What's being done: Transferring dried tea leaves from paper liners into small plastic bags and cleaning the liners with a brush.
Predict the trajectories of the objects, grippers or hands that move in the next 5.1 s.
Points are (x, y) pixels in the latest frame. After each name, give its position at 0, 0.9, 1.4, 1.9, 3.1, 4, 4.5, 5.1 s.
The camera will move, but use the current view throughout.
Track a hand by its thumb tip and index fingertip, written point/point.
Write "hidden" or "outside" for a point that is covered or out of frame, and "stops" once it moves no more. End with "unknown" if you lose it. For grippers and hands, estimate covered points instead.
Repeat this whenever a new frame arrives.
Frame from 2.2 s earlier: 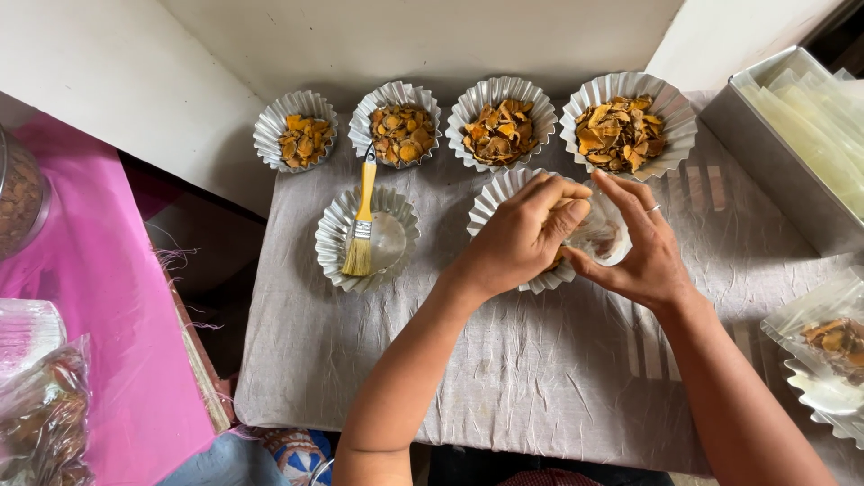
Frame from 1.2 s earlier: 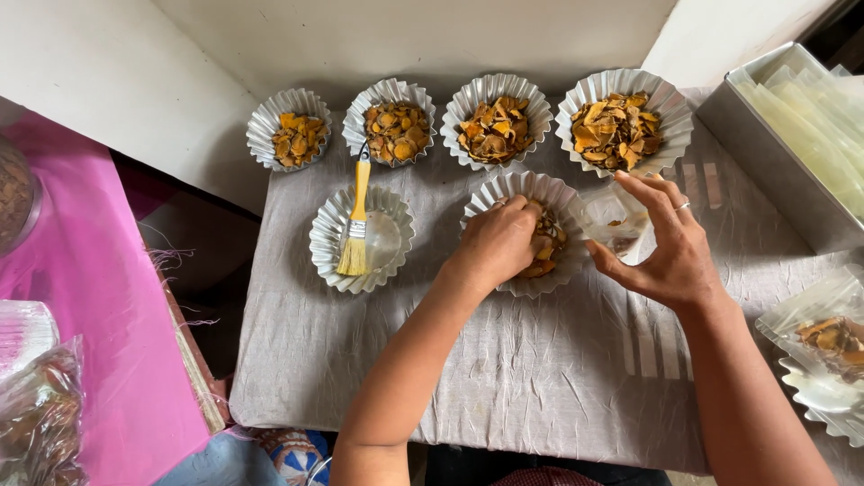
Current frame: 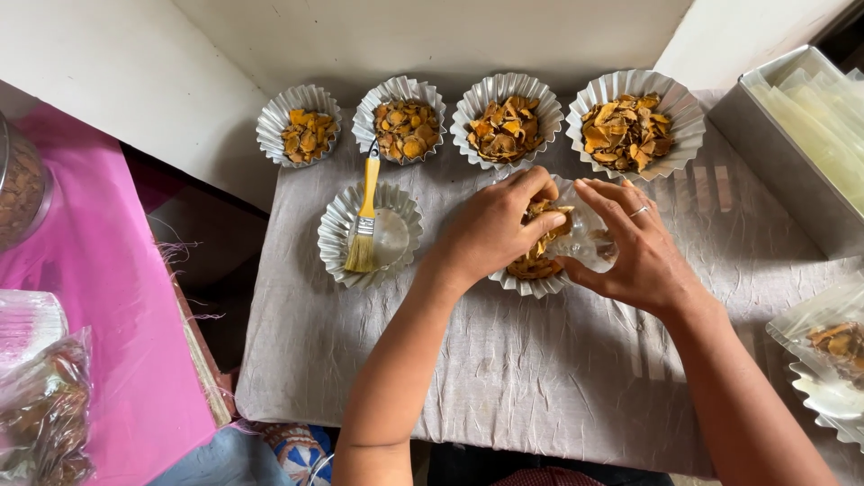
small clear plastic bag: (586, 235) (571, 224) (557, 219) (620, 173) (650, 231) (622, 252) (612, 237) (624, 218)
bunch of dried orange-brown tea pieces: (543, 236) (537, 241) (518, 248) (525, 248) (525, 248) (525, 248) (525, 248) (542, 236)
left hand: (558, 225)/(554, 200) (553, 207)/(536, 198) (511, 182)/(512, 181) (579, 298)/(576, 330) (634, 312)/(620, 215) (621, 259)/(616, 262) (610, 255)/(596, 231) (574, 310)/(567, 277)
right hand: (563, 265)/(575, 185) (551, 250)/(571, 174) (532, 252)/(578, 165) (592, 217)/(641, 123) (674, 260)/(690, 170) (597, 259)/(643, 198) (585, 253)/(625, 203) (608, 236)/(628, 173)

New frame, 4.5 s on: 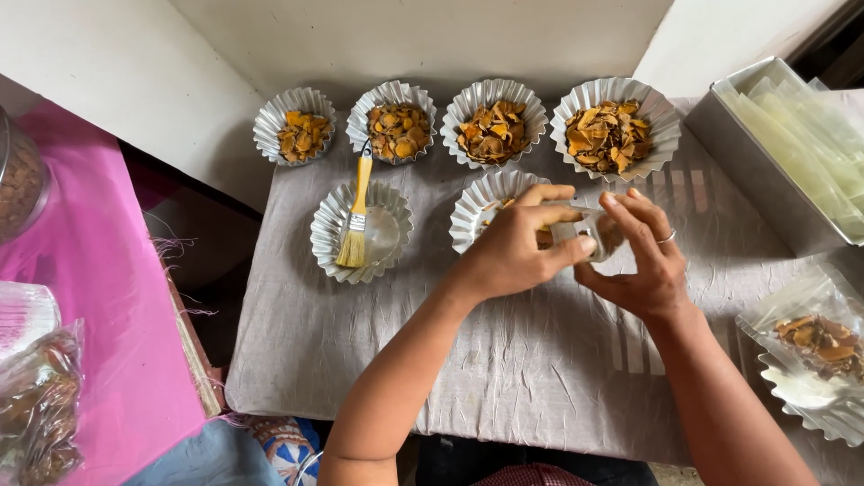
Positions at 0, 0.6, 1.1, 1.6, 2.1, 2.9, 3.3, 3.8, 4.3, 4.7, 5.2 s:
small clear plastic bag: (595, 232) (608, 215) (608, 219) (601, 221) (584, 224) (603, 225) (606, 227) (604, 226) (608, 232) (612, 224) (628, 216)
fluted metal liner: (510, 225) (525, 221) (526, 212) stops
bunch of dried orange-brown tea pieces: (520, 225) (527, 228) (549, 219) (539, 214) (537, 211) (583, 208) (590, 211) (598, 216) (591, 221) (610, 223) (616, 209)
left hand: (592, 247)/(581, 226) (561, 305)/(554, 273) (533, 244)/(531, 226) (531, 238)/(532, 234) (534, 234)/(540, 224) (589, 218)/(589, 213) (582, 228)/(591, 222) (605, 254)/(584, 221) (605, 262)/(594, 247) (596, 242)/(594, 238) (596, 236)/(593, 211)
right hand: (570, 249)/(607, 199) (593, 232)/(611, 172) (594, 240)/(616, 177) (591, 250)/(612, 180) (581, 248)/(590, 176) (569, 249)/(609, 174) (571, 250)/(618, 179) (575, 253)/(626, 179) (574, 254)/(630, 182) (582, 244)/(629, 194) (589, 243)/(656, 182)

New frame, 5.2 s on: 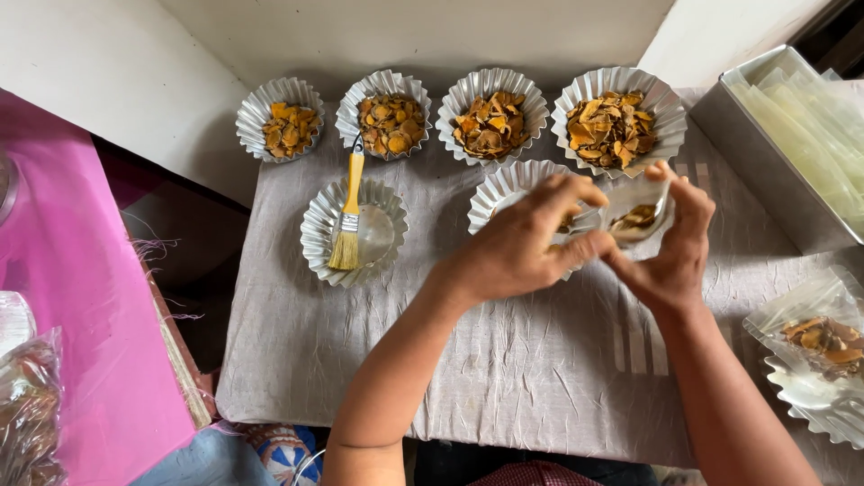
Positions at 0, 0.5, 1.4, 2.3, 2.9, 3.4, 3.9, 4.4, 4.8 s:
small clear plastic bag: (635, 216) (637, 210) (599, 221) (598, 219) (593, 219) (593, 216) (601, 213) (602, 226) (603, 186)
bunch of dried orange-brown tea pieces: (633, 219) (637, 210) (598, 221) (582, 216) (586, 227) (583, 219) (594, 213) (602, 230) (601, 195)
left hand: (605, 241)/(600, 213) (522, 242)/(548, 233) (507, 224)/(533, 209) (560, 214)/(562, 200) (578, 186)/(564, 167) (558, 190)/(579, 171) (585, 229)/(571, 211) (586, 249)/(594, 221) (564, 201)/(567, 188)
right hand: (594, 244)/(665, 181) (600, 229)/(662, 175) (582, 249)/(618, 185) (570, 246)/(610, 176) (561, 244)/(607, 173) (560, 243)/(611, 173) (570, 239)/(621, 172) (566, 250)/(612, 194) (624, 215)/(683, 158)

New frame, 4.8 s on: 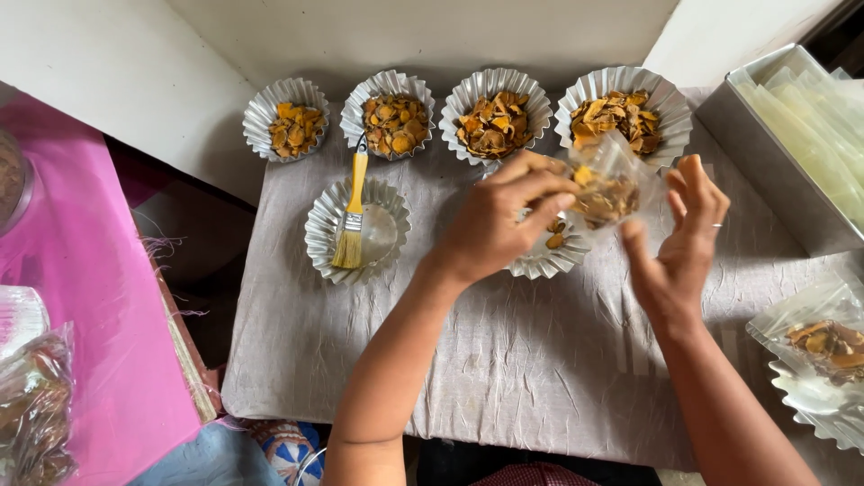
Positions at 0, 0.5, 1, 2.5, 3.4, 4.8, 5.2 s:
small clear plastic bag: (607, 186) (600, 167) (604, 176) (644, 210) (615, 228) (607, 220) (620, 215)
bunch of dried orange-brown tea pieces: (605, 196) (596, 176) (597, 187) (640, 207) (610, 223) (600, 213) (614, 209)
left hand: (568, 201)/(570, 188) (557, 188)/(563, 169) (575, 208)/(575, 174) (491, 219)/(518, 215) (499, 231)/(529, 220) (519, 189)/(529, 175) (528, 238)/(545, 220)
right hand: (628, 216)/(689, 158) (644, 203)/(638, 197) (645, 212)/(645, 217) (605, 226)/(678, 161) (582, 253)/(639, 173) (575, 239)/(636, 160) (586, 236)/(651, 165)

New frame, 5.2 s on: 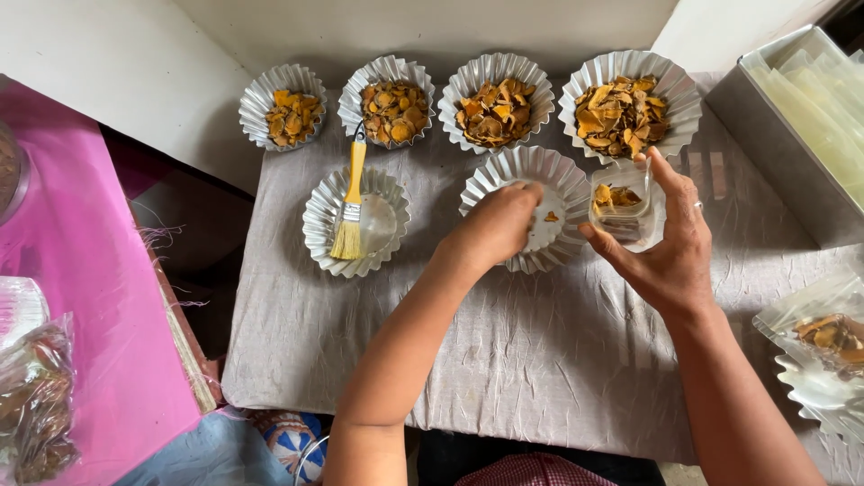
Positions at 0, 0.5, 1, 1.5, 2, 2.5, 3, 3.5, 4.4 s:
small clear plastic bag: (622, 207) (626, 207) (623, 210) (605, 214) (597, 219) (611, 215) (606, 219) (606, 221) (605, 268)
bunch of dried orange-brown tea pieces: (617, 200) (619, 200) (616, 203) (597, 210) (588, 214) (600, 207) (596, 213) (600, 218) (598, 281)
left hand: (528, 229)/(546, 211) (506, 232)/(529, 219) (513, 234)/(533, 236) (558, 196)/(556, 197) (552, 199)/(586, 174) (499, 223)/(515, 237) (584, 203)/(577, 203) (573, 231)/(594, 212) (585, 256)/(583, 254)
right hand: (587, 228)/(656, 154) (589, 228)/(657, 154) (589, 230)/(652, 157) (571, 246)/(627, 166) (566, 252)/(620, 169) (574, 241)/(634, 162) (574, 246)/(627, 168) (595, 263)/(621, 177) (627, 262)/(607, 238)

